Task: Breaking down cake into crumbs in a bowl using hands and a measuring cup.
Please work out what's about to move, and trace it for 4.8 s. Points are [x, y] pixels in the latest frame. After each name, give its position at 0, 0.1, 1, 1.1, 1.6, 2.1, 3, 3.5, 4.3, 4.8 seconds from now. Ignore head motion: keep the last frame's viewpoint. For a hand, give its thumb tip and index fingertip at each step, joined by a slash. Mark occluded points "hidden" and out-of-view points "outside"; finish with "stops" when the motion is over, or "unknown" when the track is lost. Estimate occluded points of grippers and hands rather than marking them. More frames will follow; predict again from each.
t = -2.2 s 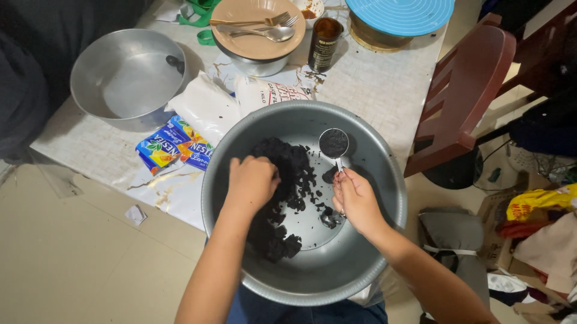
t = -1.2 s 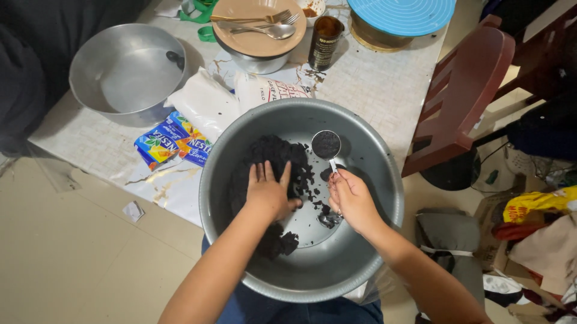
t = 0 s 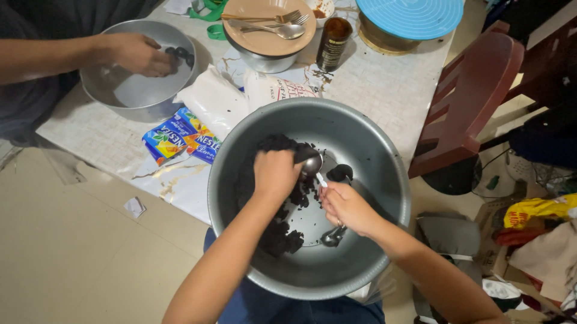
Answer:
metal measuring spoon set: [322, 181] [323, 177] [316, 251] [313, 248] [310, 239] [309, 238] [311, 232] stops
left hand: [305, 161]/[295, 167] [296, 154]/[290, 152] [322, 170]/[317, 165] [327, 161]/[324, 159] [331, 142]/[331, 143] [323, 156]/[322, 157] [297, 156]/[298, 149] [303, 130]/[325, 137] [318, 157]/[319, 155] [330, 178]/[347, 159]
right hand: [324, 190]/[323, 200] [326, 193]/[324, 200] [334, 259]/[321, 265] [329, 255]/[318, 261] [325, 247]/[318, 251] [322, 245]/[320, 247] [320, 241]/[323, 242] [323, 238]/[327, 239] stops

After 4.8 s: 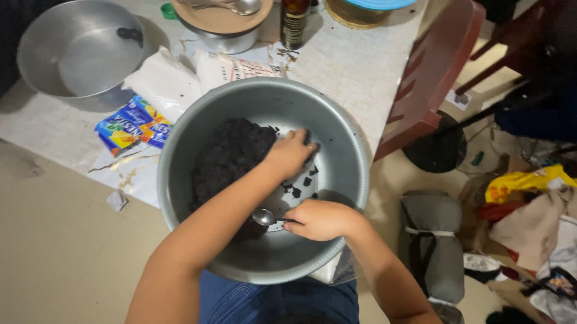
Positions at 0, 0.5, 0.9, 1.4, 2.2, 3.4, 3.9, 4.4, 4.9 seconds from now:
metal measuring spoon set: [279, 220] [280, 221] [282, 221] [292, 192] [275, 186] [256, 177] [269, 173] [285, 155] [271, 176]
clump of molded dark cake pieces: [311, 148] [304, 145] [120, 31] [68, 60] stops
round scoop of dark cake: hidden hidden hidden hidden hidden hidden [250, 158] [270, 138] hidden
left hand: [299, 165]/[317, 145] [313, 145]/[314, 138] [140, 25]/[147, 33] [110, 89]/[117, 85] [212, 159]/[211, 140] [250, 128]/[247, 149] [235, 116]/[238, 122] [249, 145]/[256, 144] [265, 142]/[249, 107]
right hand: [286, 229]/[294, 229] [285, 229]/[294, 231] [286, 229]/[295, 232] [302, 200]/[296, 202] [266, 176]/[271, 183] [260, 180]/[262, 186] [277, 177]/[278, 188] [291, 160]/[289, 172] [266, 181]/[264, 181]

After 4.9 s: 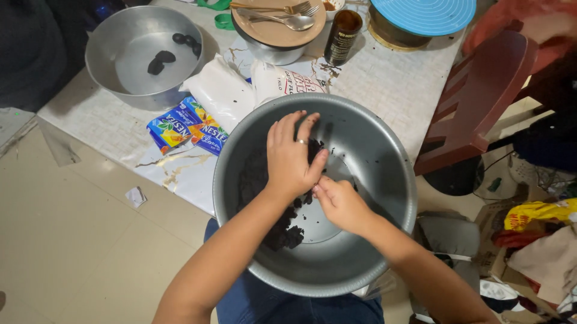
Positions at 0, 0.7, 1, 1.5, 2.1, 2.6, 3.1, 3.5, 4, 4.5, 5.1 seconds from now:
metal measuring spoon set: [320, 183] [310, 184] [313, 194] [317, 180] [312, 184] [319, 189] [312, 183] [331, 172] [337, 170] stops
round scoop of dark cake: hidden hidden hidden [305, 165] [296, 172] [303, 165] [311, 159] [317, 154] [323, 149] [315, 147] [266, 129]
left hand: [326, 150]/[312, 116] [300, 133]/[299, 112] [320, 155]/[313, 127] [289, 129]/[286, 112] [286, 120]/[285, 106] [323, 149]/[321, 126] [297, 127]/[295, 109] [286, 120]/[297, 114] [337, 163]/[346, 160] [320, 152]/[312, 120] [275, 136]/[265, 127]
right hand: [316, 187]/[312, 188] [318, 188]/[318, 195] [315, 198]/[315, 205] [323, 182]/[324, 190] [318, 191]/[321, 200] [319, 194]/[321, 200] [318, 196]/[320, 201] [338, 180]/[336, 195] [345, 178]/[341, 191] [340, 179]/[338, 193] [339, 176]/[336, 190]

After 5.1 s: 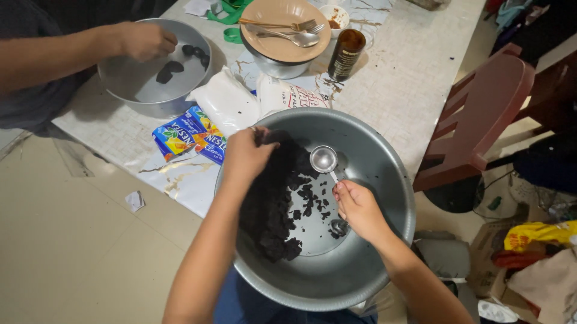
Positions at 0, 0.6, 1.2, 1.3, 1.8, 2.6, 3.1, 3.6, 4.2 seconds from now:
metal measuring spoon set: [334, 177] [323, 183] [314, 191] [314, 191] [345, 175] [400, 165] [385, 172] [386, 170] [363, 165]
round scoop of dark cake: [267, 138] [151, 80] [133, 94] stops
left hand: [275, 145]/[266, 135] [160, 88]/[160, 92] [119, 64]/[88, 56] [136, 80]/[103, 68] [117, 77]/[111, 84] [357, 229]/[341, 177] [333, 206]/[330, 201] [321, 222]/[307, 204] [308, 198]/[315, 166]
right hand: [338, 186]/[335, 200] [328, 192]/[326, 206] [321, 198]/[321, 210] [321, 198]/[321, 210] [347, 189]/[341, 199] [422, 138]/[406, 143] [420, 134]/[404, 149] [399, 151]/[387, 164] [369, 169]/[360, 179]

